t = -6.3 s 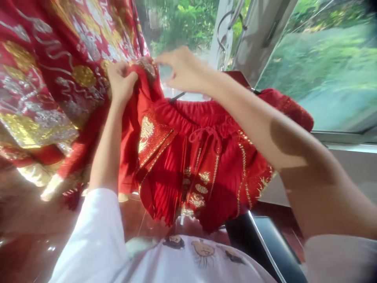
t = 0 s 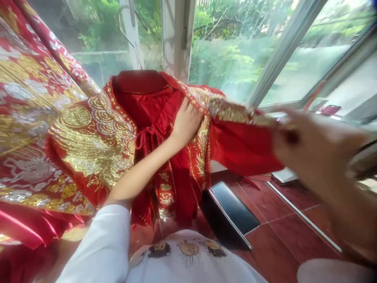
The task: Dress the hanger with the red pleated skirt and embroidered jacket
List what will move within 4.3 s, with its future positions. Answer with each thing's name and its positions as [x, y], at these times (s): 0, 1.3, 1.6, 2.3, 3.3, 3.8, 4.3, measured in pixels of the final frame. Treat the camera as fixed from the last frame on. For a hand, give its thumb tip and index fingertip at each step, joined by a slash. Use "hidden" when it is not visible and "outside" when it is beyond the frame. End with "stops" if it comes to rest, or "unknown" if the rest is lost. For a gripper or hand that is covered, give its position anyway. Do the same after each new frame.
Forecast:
red jacket with gold embroidery: [159, 138] [150, 144] [155, 145] [150, 145] [160, 136] stops
left hand: [197, 122]/[201, 117] [97, 112]/[99, 99] [128, 130]/[98, 113] unknown
right hand: [258, 141]/[248, 126] [188, 104]/[178, 92] [182, 112]/[188, 89] [166, 186]/[167, 158] [160, 191]/[160, 181] [169, 196]/[168, 193] [179, 203]/[181, 198]

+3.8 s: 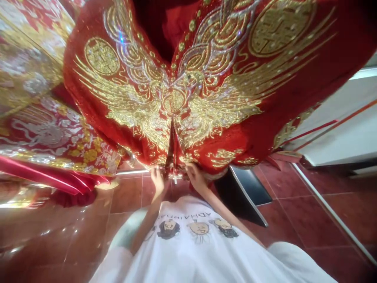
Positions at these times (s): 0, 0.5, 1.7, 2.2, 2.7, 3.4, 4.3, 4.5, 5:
left hand: [159, 165]/[161, 168] [158, 167]/[159, 170] [181, 174]/[179, 172] [183, 172]/[181, 173] [177, 171]/[176, 172] [181, 172]/[176, 170] [178, 174]/[174, 169] stops
right hand: [186, 169]/[185, 166] [196, 176]/[197, 171] [184, 175]/[187, 170] [184, 171]/[186, 169] [184, 172]/[187, 168] [183, 170]/[185, 168] [182, 177]/[183, 171] [182, 177]/[183, 171] [181, 175]/[182, 174]

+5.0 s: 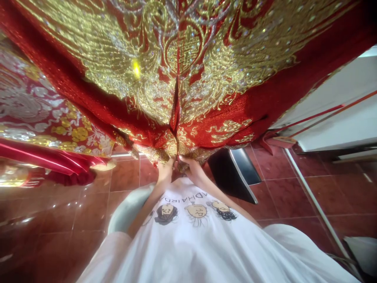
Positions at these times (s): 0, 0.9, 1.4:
right hand: [178, 156]/[179, 156] [177, 170]/[179, 171] [177, 155]/[179, 162]

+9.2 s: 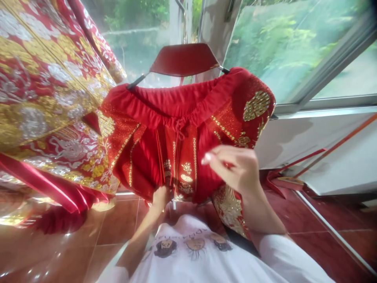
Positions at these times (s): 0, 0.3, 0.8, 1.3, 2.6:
red pleated skirt: [183, 138] [186, 149] [187, 132] [189, 131] [183, 139]
left hand: [172, 186]/[171, 194] [177, 139]/[175, 125] [179, 173]/[172, 171] [183, 155]/[186, 146] [169, 153]/[174, 155]
right hand: [206, 154]/[208, 168] [194, 122]/[181, 103] [190, 166]/[178, 152] [183, 165]/[180, 164] [184, 170]/[184, 176]

